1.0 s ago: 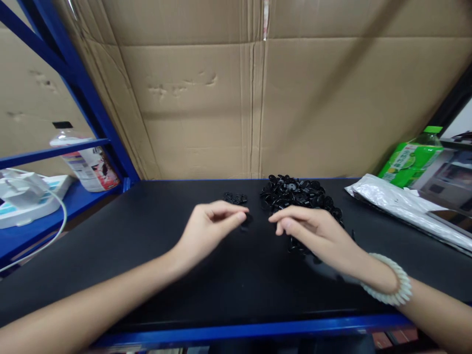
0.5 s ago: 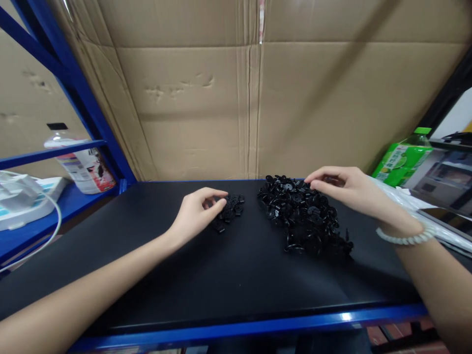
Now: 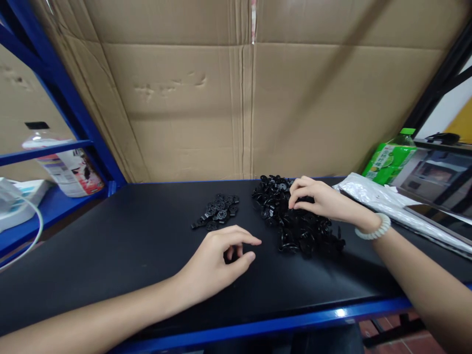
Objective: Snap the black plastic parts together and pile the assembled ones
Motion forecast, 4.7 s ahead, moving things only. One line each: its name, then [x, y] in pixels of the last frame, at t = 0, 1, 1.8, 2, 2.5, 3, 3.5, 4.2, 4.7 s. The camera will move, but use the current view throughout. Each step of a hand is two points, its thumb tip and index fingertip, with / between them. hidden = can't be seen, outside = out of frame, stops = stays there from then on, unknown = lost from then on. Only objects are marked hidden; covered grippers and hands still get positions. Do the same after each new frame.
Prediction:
black plastic clip: [292, 211] [254, 239] [258, 250] [255, 246] [214, 209] hidden hidden hidden hidden
black plastic clip: hidden hidden hidden hidden hidden hidden [311, 212] [258, 234] [257, 253]
left hand: [252, 254]/[264, 248] [260, 251]/[253, 229] [257, 247]/[256, 242] [252, 238]/[252, 235] [216, 203]/[217, 201] [236, 224]/[243, 220] [243, 238]/[255, 236] [260, 255]/[258, 232] [253, 245]/[255, 257]
right hand: [293, 205]/[292, 210] [258, 241]/[260, 247] [258, 239]/[267, 255] [261, 233]/[259, 246] [306, 175]/[299, 180] [312, 212]/[302, 212] [312, 211]/[309, 211] [267, 253]/[266, 242] [257, 247]/[263, 258]

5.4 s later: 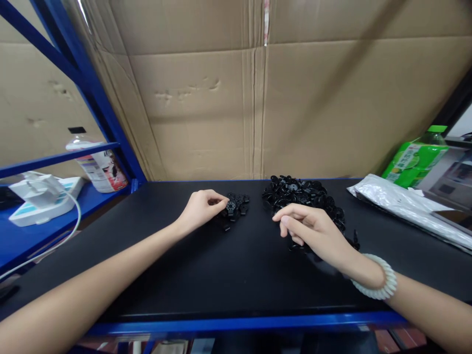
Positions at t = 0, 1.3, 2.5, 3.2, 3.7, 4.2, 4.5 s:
black plastic clip: hidden hidden [276, 231] [270, 246] [269, 245] [267, 239] [226, 202]
left hand: [228, 200]/[229, 200] [265, 249]/[276, 238] [275, 258]/[272, 227] [268, 240]/[266, 252] [268, 240]/[270, 246] [263, 230]/[264, 236] [229, 196]/[228, 196]
right hand: [280, 218]/[274, 223] [281, 219]/[276, 217] [277, 218]/[280, 227] [268, 238]/[272, 247] [267, 240]/[273, 246] [273, 229]/[269, 235] [303, 193]/[296, 194]

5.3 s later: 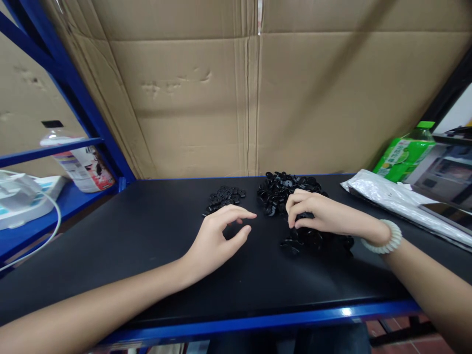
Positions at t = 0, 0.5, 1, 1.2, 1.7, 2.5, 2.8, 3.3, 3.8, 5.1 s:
black plastic clip: [294, 231] [265, 224] [266, 240] [264, 240] [265, 241] [243, 212] [221, 195] hidden hidden hidden
black plastic clip: hidden hidden hidden hidden hidden [281, 239] [281, 239] [282, 235] [268, 239] [261, 239]
left hand: [248, 227]/[257, 220] [260, 228]/[259, 226] [265, 237]/[262, 236] [263, 236]/[262, 241] [262, 235]/[262, 240] [241, 206]/[239, 212] [223, 190]/[223, 189] [253, 234]/[260, 218] [276, 270]/[266, 235] [260, 233]/[257, 229]
right hand: [291, 224]/[293, 230] [281, 219]/[276, 221] [267, 232]/[267, 225] [266, 232]/[268, 226] [266, 231]/[273, 231] [278, 209]/[271, 208] [287, 204]/[284, 208] [287, 226]/[284, 231] [263, 236]/[272, 233] [263, 233]/[263, 241]

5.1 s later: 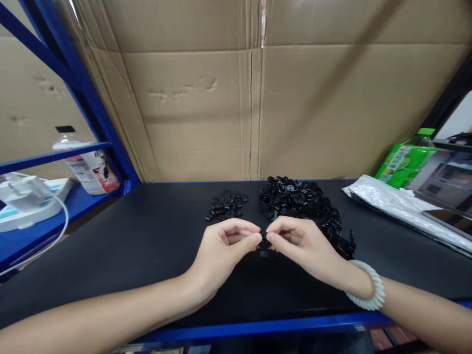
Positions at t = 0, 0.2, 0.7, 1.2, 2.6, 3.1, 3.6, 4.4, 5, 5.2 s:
black plastic clip: [264, 243] [264, 244] [223, 204] hidden hidden hidden hidden hidden hidden hidden
black plastic clip: hidden hidden hidden [311, 239] [268, 246] [236, 213] [230, 213] hidden hidden hidden
black plastic clip: hidden hidden hidden hidden hidden hidden hidden [326, 201] [319, 184] [298, 206]
left hand: [264, 237]/[260, 233] [264, 239]/[263, 235] [227, 199]/[229, 195] [250, 226]/[260, 227] [267, 241]/[261, 238] [238, 213]/[236, 212] [229, 208]/[233, 209] [259, 252]/[269, 257] [258, 248]/[271, 251] [267, 253]/[267, 243]
right hand: [266, 237]/[265, 245] [267, 237]/[265, 247] [304, 188]/[300, 193] [312, 234]/[313, 236] [265, 243]/[271, 250] [286, 206]/[279, 212] [324, 175]/[319, 180] [329, 197]/[335, 201] [323, 182]/[320, 182] [301, 203]/[303, 202]

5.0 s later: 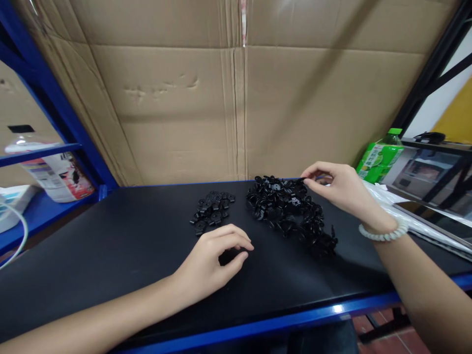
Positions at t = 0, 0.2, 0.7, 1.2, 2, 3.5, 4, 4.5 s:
black plastic clip: [301, 183] [280, 207] [250, 249] [249, 250] [224, 218] hidden hidden hidden
black plastic clip: hidden hidden hidden hidden hidden [283, 215] [252, 247] [249, 251]
left hand: [242, 251]/[255, 253] [251, 255]/[251, 245] [243, 242]/[241, 244] [248, 246]/[248, 249] [224, 215]/[224, 218] [242, 246]/[252, 237] [253, 254]/[250, 244] [247, 247]/[245, 247]
right hand: [304, 181]/[302, 181] [282, 203]/[284, 202] [246, 275]/[246, 243] [250, 242]/[255, 256] [269, 210]/[262, 218] [284, 212]/[281, 217] [249, 249]/[257, 244] [248, 245]/[252, 254]

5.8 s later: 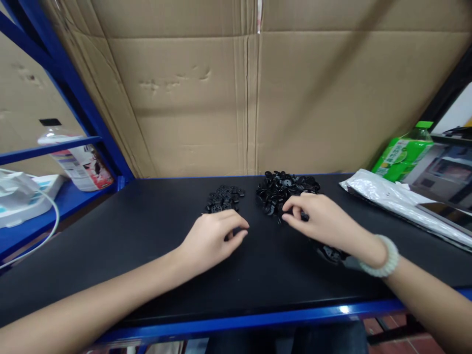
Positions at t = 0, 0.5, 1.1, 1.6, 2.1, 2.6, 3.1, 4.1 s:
black plastic clip: hidden hidden [261, 234] [264, 239] [263, 243] [257, 234] [217, 202] hidden
left hand: [242, 231]/[247, 231] [252, 247]/[260, 247] [257, 233]/[257, 230] [262, 234]/[260, 237] [263, 237]/[261, 242] [252, 224]/[250, 228] [220, 195]/[221, 193] [261, 246]/[266, 233]
right hand: [286, 214]/[286, 214] [281, 216]/[287, 219] [270, 230]/[260, 231] [264, 231]/[264, 222] [265, 234]/[267, 229] [266, 227]/[264, 225] [294, 192]/[289, 194] [309, 188]/[308, 191]

